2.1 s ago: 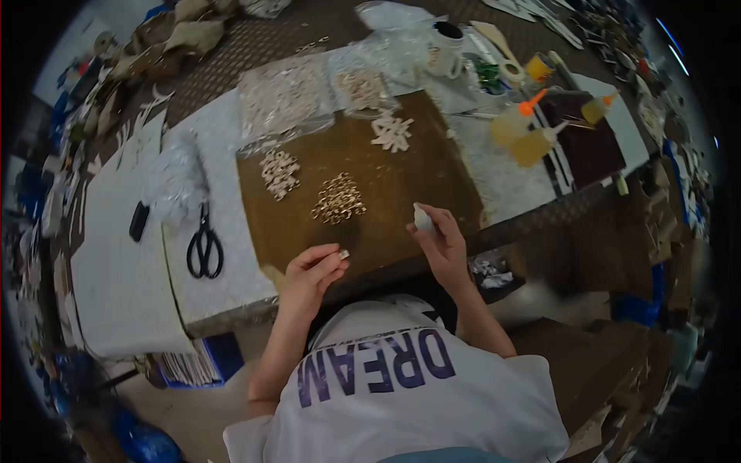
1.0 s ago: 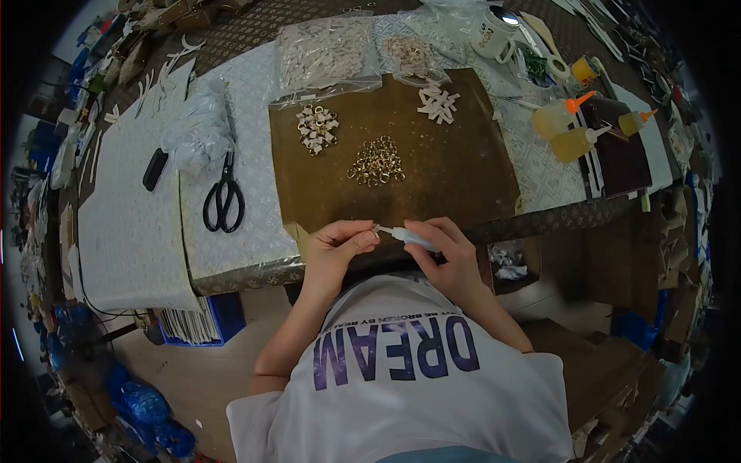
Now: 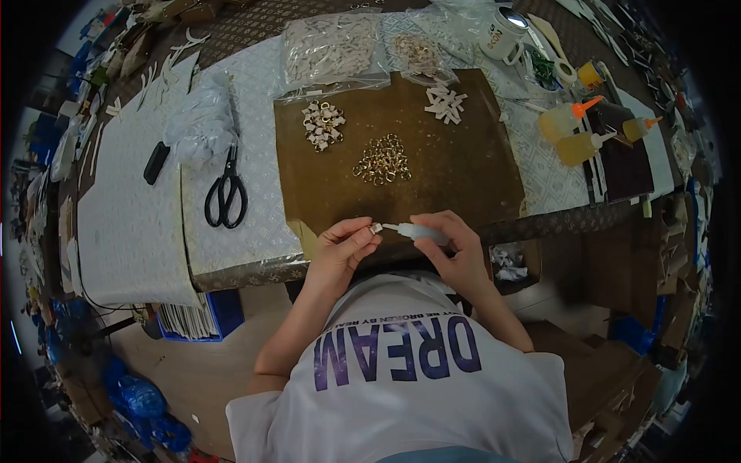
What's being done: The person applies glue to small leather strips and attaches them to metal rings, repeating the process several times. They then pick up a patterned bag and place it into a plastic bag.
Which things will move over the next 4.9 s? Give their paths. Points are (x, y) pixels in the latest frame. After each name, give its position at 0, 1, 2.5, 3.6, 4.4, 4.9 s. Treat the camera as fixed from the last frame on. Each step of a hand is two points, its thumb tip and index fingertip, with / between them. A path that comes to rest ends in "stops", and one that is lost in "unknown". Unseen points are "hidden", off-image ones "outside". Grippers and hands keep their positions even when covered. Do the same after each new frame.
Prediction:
small white glue bottle: (417, 233) (487, 187) (503, 171) stops
gold ring with folded cream leather strip: (376, 228) (382, 229) (353, 209) hidden (354, 204) (378, 228)
left hand: (363, 231)/(367, 220) (374, 230)/(375, 220) (364, 210)/(349, 221) (362, 221)/(357, 227) (360, 210)/(346, 221) (371, 233)/(370, 229)
right hand: (420, 241)/(417, 222) (482, 193)/(489, 175) (429, 107)/(434, 105) (437, 164)/(436, 163) (398, 212)/(393, 204) (387, 231)/(386, 225)

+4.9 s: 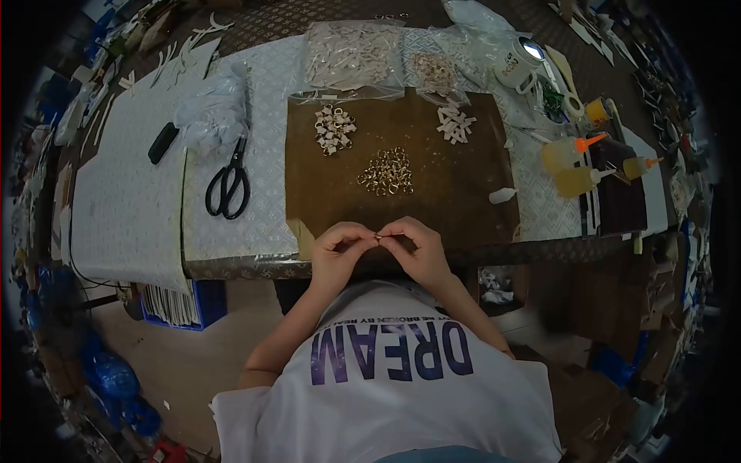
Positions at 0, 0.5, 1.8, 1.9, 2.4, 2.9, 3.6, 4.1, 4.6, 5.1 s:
small white glue bottle: (501, 196) (501, 196) (501, 196) (501, 196) (501, 196) (501, 196) (501, 196) (501, 196) (499, 194) (434, 236)
gold ring with folded cream leather strip: (377, 237) (362, 197) (346, 145) (344, 140) hidden hidden hidden hidden hidden hidden
small cream leather strip: hidden hidden (399, 212) (401, 212) (399, 206) (388, 218) (396, 231) (398, 225) (396, 221) (389, 219)
gold metal ring: hidden hidden hidden hidden (365, 187) (383, 219) (393, 234) (397, 224) (393, 221) (387, 222)
left hand: (369, 241)/(369, 237) (356, 196)/(358, 189) (344, 154)/(339, 145) (342, 149)/(338, 137) (363, 190)/(360, 182) (377, 216)/(385, 208) (389, 231)/(392, 221) (390, 227)/(392, 218) (386, 222)/(388, 211) (378, 222)/(380, 211)
right hand: (386, 241)/(386, 235) (394, 220)/(389, 212) (407, 217)/(400, 210) (409, 216)/(402, 208) (408, 212)/(403, 204) (400, 220)/(394, 215) (403, 233)/(402, 231) (461, 219)/(468, 214) (492, 202)/(503, 187) (432, 248)/(438, 223)

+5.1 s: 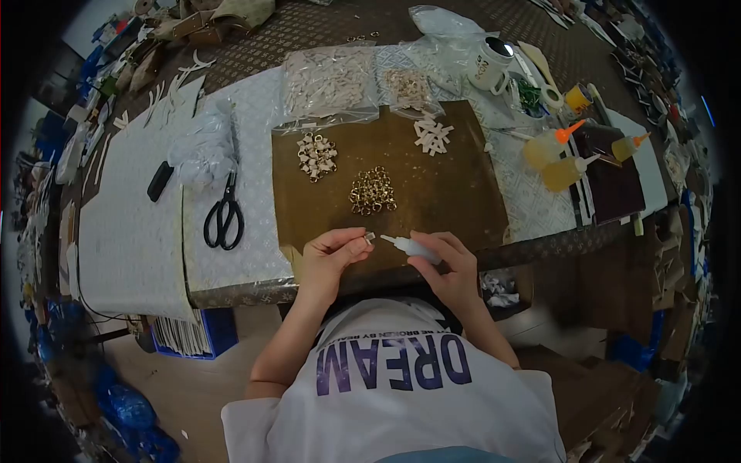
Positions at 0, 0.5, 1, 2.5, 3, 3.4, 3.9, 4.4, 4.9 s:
small white glue bottle: (415, 248) (405, 252) (405, 253) (469, 208) (480, 197) stops
left hand: (359, 241)/(361, 230) (361, 246)/(362, 235) (357, 244)/(360, 234) (366, 248)/(367, 240) (367, 251)/(351, 250) (333, 235)/(325, 246) (340, 242)/(335, 243) (348, 240)/(344, 243) (341, 239)/(338, 241)
right hand: (413, 260)/(416, 235) (404, 264)/(406, 240) (404, 263)/(407, 239) (466, 214)/(472, 197) (473, 202)/(482, 188) (449, 206)/(452, 197) (380, 148)/(383, 145) (322, 205)/(325, 202) (336, 217)/(339, 217)

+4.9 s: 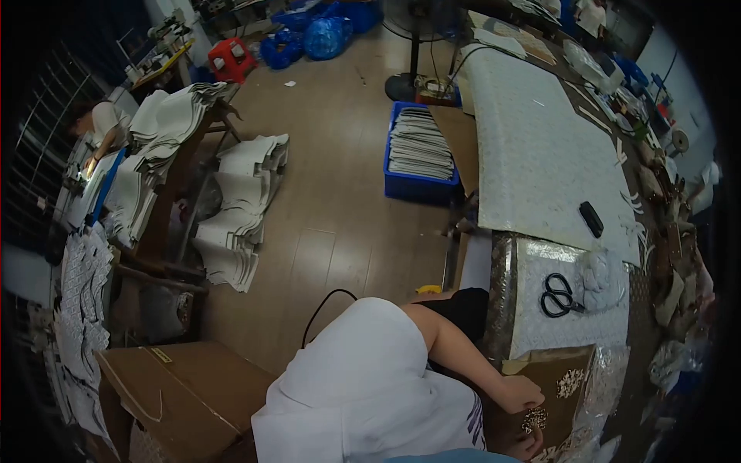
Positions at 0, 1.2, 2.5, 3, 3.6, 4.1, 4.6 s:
gold metal ring: hidden hidden (536, 431) (525, 434) (513, 441) (511, 440) (524, 434)
left hand: (524, 408)/(524, 405) (526, 429)/(527, 430) (539, 425)/(540, 426) (532, 430)/(529, 435) (518, 439)/(520, 439) (518, 439)/(519, 439) (526, 430)/(529, 430)
right hand: (547, 416)/(544, 414) (520, 434)/(514, 437) (522, 441)/(524, 439) (518, 442)/(520, 439) (511, 444)/(511, 445) (509, 444)/(508, 446) outside

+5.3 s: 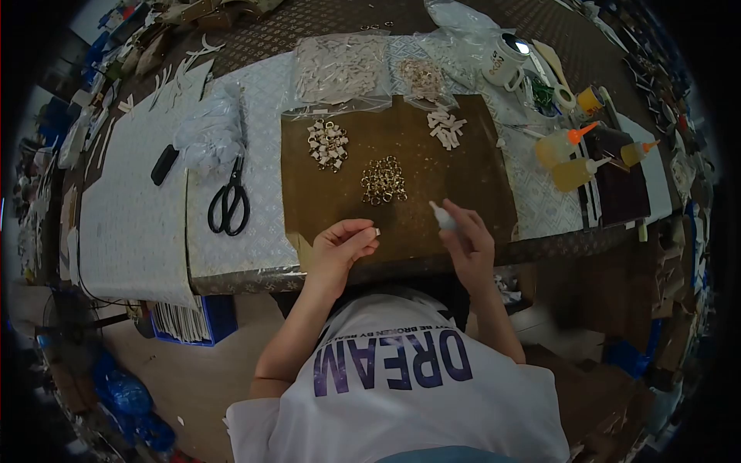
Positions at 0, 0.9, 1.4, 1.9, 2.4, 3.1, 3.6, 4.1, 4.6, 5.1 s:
small white glue bottle: (445, 219) (413, 243) (412, 248) (454, 217) (464, 218) (495, 195) stops
bunch of cream leather strips: (446, 128) (446, 128) (446, 128) (446, 128) (446, 128) (446, 128) (445, 126) (437, 110) (435, 128) (432, 151)
left hand: (368, 232)/(369, 224) (369, 239)/(371, 228) (372, 243)/(374, 234) (368, 242)/(371, 233) (372, 244)/(374, 236) (367, 237)/(346, 245) (354, 224)/(343, 236) stops
right hand: (445, 233)/(449, 204) (412, 254)/(413, 232) (410, 258)/(411, 236) (460, 219)/(450, 204) (464, 222)/(464, 202) (483, 198)/(493, 186) (447, 138)/(451, 131) (427, 116)/(435, 110) (419, 150)/(418, 147) (424, 172)/(424, 160)

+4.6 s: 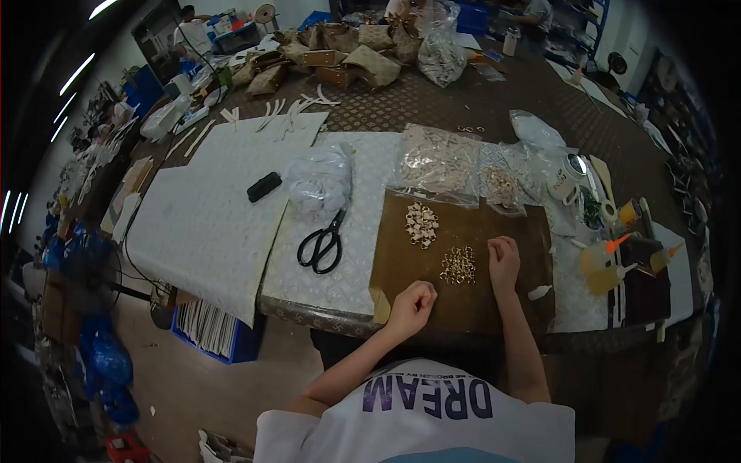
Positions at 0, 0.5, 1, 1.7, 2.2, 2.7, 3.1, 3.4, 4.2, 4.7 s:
gold metal ring: hidden hidden (445, 313) (434, 283) hidden hidden hidden hidden hidden hidden
bunch of cream leather strips: (505, 231) (501, 249) stops
gold metal ring: hidden hidden hidden hidden (450, 270) (460, 288) (465, 296) (461, 298) (462, 310) hidden
left hand: (432, 297)/(419, 302) (428, 296)/(418, 301) (438, 311)/(441, 305) (429, 278)/(433, 274) (446, 273)/(444, 266) (456, 287)/(458, 282) (456, 297)/(462, 291) (453, 297)/(460, 290) (456, 308)/(460, 300) (472, 313)/(475, 305)
right hand: (493, 246)/(492, 243) (497, 263)/(500, 253) (446, 318)/(449, 316) (453, 311)/(447, 307) (482, 302)/(478, 297) (484, 296)/(481, 291) (480, 299)/(477, 297) (475, 302)/(472, 296) (469, 308)/(469, 303) (486, 318)/(485, 315)

